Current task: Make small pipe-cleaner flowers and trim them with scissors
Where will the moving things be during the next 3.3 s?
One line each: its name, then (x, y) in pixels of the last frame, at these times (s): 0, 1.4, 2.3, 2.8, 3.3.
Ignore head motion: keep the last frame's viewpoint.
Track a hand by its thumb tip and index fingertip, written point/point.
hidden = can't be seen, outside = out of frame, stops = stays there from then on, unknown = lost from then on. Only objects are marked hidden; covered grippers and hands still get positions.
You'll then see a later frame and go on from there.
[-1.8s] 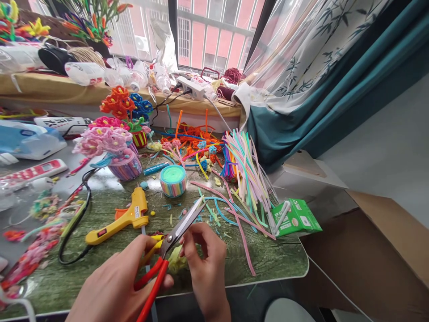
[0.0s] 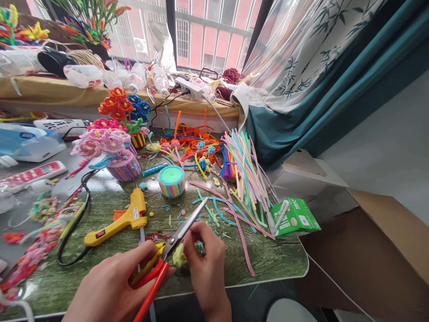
red and yellow handled scissors: (168, 247) (177, 247) (172, 242) (164, 222) (177, 233)
left hand: (164, 260)/(153, 269) (175, 273)/(164, 273) (179, 261)/(162, 268) (174, 242)/(163, 241) (190, 240)/(172, 248)
right hand: (187, 230)/(183, 248) (185, 236)/(180, 247) (190, 229)/(187, 240) stops

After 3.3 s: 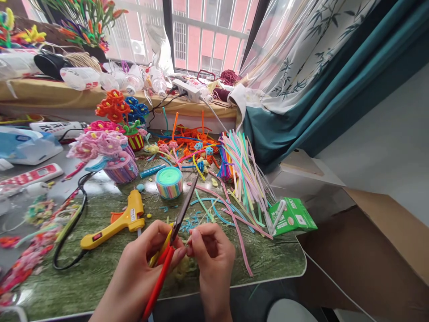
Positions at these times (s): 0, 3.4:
pale yellow pipe-cleaner flower with thin stem: (183, 264) (166, 251)

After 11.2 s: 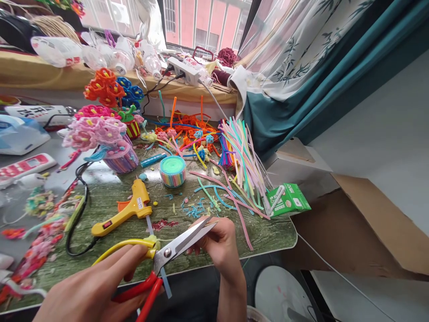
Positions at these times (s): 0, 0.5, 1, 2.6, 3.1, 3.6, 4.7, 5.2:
red and yellow handled scissors: hidden hidden hidden (153, 194) (26, 198) (98, 190) (111, 164) (90, 173)
pale yellow pipe-cleaner flower with thin stem: (153, 243) (149, 253) hidden (129, 274) (158, 189) (151, 184) (164, 181) (158, 178)
right hand: (183, 234)/(185, 259) (179, 234)/(180, 254) (183, 234)/(184, 248) (176, 217)/(160, 225) (198, 212)/(187, 225) (177, 220)/(166, 245) (153, 214)/(165, 227) (185, 210)/(181, 222)

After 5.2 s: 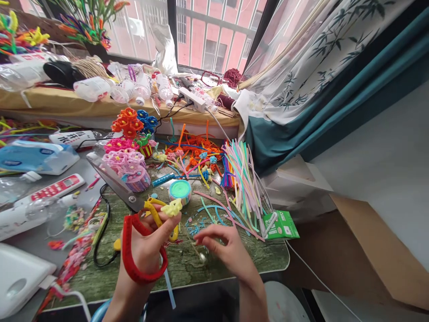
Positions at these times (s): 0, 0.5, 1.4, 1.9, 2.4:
red and yellow handled scissors: (125, 208) (111, 209) (85, 216) (101, 200) hidden
pale yellow pipe-cleaner flower with thin stem: (172, 208) (152, 205) (128, 209) (142, 199) (196, 180)
right hand: (193, 241)/(189, 245) (189, 234)/(192, 247) (151, 265)/(163, 258) (162, 268)/(168, 274) (162, 267)/(173, 266)

